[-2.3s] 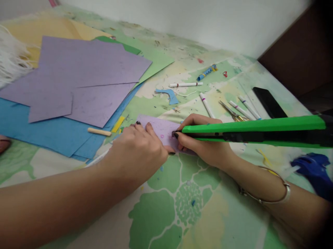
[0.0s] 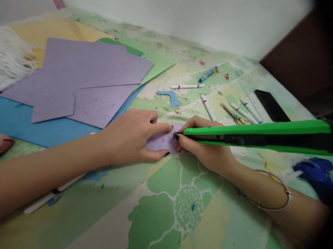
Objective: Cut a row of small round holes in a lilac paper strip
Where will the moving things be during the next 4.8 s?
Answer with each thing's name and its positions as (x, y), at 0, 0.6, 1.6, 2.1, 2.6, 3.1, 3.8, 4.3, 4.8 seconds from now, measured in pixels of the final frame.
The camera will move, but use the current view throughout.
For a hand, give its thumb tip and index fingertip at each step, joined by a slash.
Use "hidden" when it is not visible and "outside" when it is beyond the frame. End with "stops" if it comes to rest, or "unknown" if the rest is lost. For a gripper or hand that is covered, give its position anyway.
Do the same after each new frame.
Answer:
lilac paper strip with holes: (165, 140) (165, 140) (165, 140) (166, 140) (168, 138) (172, 139) (168, 146) (181, 178) (188, 168)
green utility knife: (255, 135) (258, 138) (257, 136) (259, 134) (267, 142) (265, 159) (276, 149) (266, 136) (260, 136)
left hand: (163, 146)/(168, 133) (163, 146)/(168, 134) (163, 148)/(168, 133) (163, 147)/(167, 134) (165, 149)/(168, 121) (164, 149)/(160, 127) (158, 170)/(164, 136) (156, 216)/(185, 183) (196, 215)/(190, 179)
right hand: (179, 136)/(182, 139) (179, 136)/(183, 139) (180, 137)/(182, 140) (180, 137)/(182, 139) (186, 127)/(190, 128) (196, 117)/(198, 113) (195, 130)/(197, 134) (195, 131)/(199, 132) (197, 152)/(195, 148)

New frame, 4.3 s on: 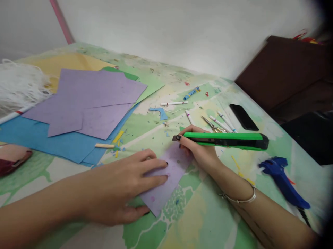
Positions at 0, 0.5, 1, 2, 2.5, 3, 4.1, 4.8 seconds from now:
lilac paper strip with holes: (168, 176) (173, 167) (173, 165) (173, 167) (173, 166) hidden (156, 158) (156, 156)
green utility knife: (222, 140) (217, 140) (214, 136) (215, 136) (215, 132) (239, 146) (223, 182) (222, 181)
left hand: (147, 206)/(170, 179) (176, 200)/(174, 177) (176, 194)/(175, 173) (175, 196)/(174, 173) (173, 196)/(174, 175) unknown
right hand: (177, 139)/(180, 139) (178, 154)/(177, 152) (180, 158)/(177, 153) (179, 156)/(176, 153) (180, 150)/(179, 147) (197, 124)/(195, 113) (177, 154)/(178, 153) (177, 153)/(177, 152)

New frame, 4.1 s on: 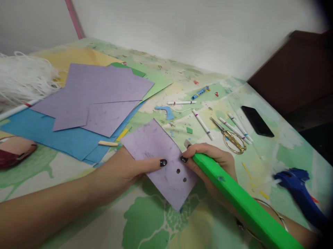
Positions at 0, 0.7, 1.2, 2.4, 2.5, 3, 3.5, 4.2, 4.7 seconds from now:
lilac paper strip with holes: (161, 162) (161, 160) (160, 190) (165, 179) stops
green utility knife: (239, 199) (238, 197) (251, 188) (221, 140) stops
left hand: (163, 154)/(179, 148) (167, 155)/(167, 140) (150, 170)/(166, 174) (153, 173)/(172, 179) (153, 174)/(172, 179) (152, 174)/(173, 179) (157, 175)/(172, 180) (157, 176)/(170, 178) (158, 176)/(171, 180)
right hand: (184, 158)/(185, 158) (184, 158)/(184, 157) (196, 140)/(199, 136) (175, 161)/(175, 156) (177, 161)/(176, 157) (176, 163)/(175, 158) stops

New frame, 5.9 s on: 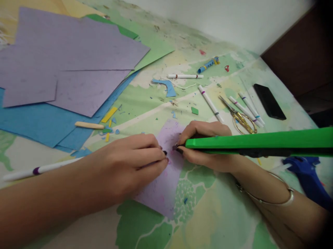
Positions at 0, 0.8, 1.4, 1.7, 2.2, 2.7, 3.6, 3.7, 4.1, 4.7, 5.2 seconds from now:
lilac paper strip with holes: (165, 171) (170, 169) (170, 169) (170, 170) (170, 169) (164, 156) (152, 131) (152, 131) (155, 137) (157, 140) (163, 152)
green utility knife: (255, 143) (256, 137) (257, 139) (258, 143) (258, 143) (274, 130) (256, 128) (256, 127) (274, 150) (275, 152) (275, 148)
right hand: (180, 149)/(183, 149) (180, 151)/(184, 148) (181, 150)/(185, 149) (180, 150)/(184, 149) (180, 150)/(185, 149) (214, 112)/(215, 117) (210, 125)/(203, 126) (209, 124)/(202, 126) (183, 145)/(187, 144) (180, 153)/(186, 154) (186, 142)/(184, 141)

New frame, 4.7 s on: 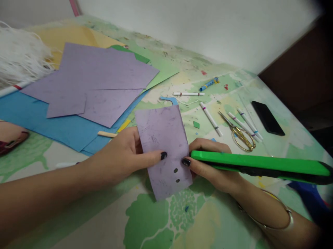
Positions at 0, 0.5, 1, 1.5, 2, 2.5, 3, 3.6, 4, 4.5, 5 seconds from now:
lilac paper strip with holes: (164, 150) (168, 161) (167, 157) stops
green utility knife: (260, 165) (259, 162) (245, 153) (245, 155) (245, 155) (244, 151) (246, 146) (242, 154) (241, 153) (243, 153) (246, 152)
right hand: (183, 162)/(188, 163) (189, 153)/(186, 152) (180, 160)/(176, 158) (180, 161)/(175, 159) (179, 163)/(176, 160) (181, 162)/(177, 160) (183, 154)/(180, 147) (178, 161)/(177, 156) (180, 162)/(176, 157) (178, 161)/(178, 157) (180, 158)/(179, 156)

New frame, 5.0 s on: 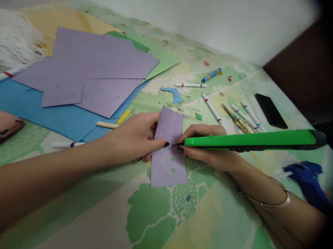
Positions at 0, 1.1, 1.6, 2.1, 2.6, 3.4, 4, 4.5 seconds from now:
lilac paper strip with holes: (169, 147) (174, 148) (172, 147) (172, 147) (169, 145) (174, 151) (173, 159) (175, 161)
green utility knife: (251, 141) (254, 139) (257, 147) (260, 151) (262, 146) (256, 137) (258, 137) (261, 139)
left hand: (168, 145)/(169, 135) (158, 145)/(173, 148) (160, 149)/(174, 152) (160, 149)/(173, 152) (169, 170)/(173, 176) (166, 156)/(172, 142) (169, 174)/(169, 158) (170, 171)/(173, 157)
right hand: (181, 149)/(181, 147) (184, 145)/(183, 143) (184, 145)/(184, 144) (184, 145)/(184, 145) (185, 147)/(183, 144) (187, 148)/(186, 145) (189, 147)/(185, 143) (191, 149)/(188, 144)

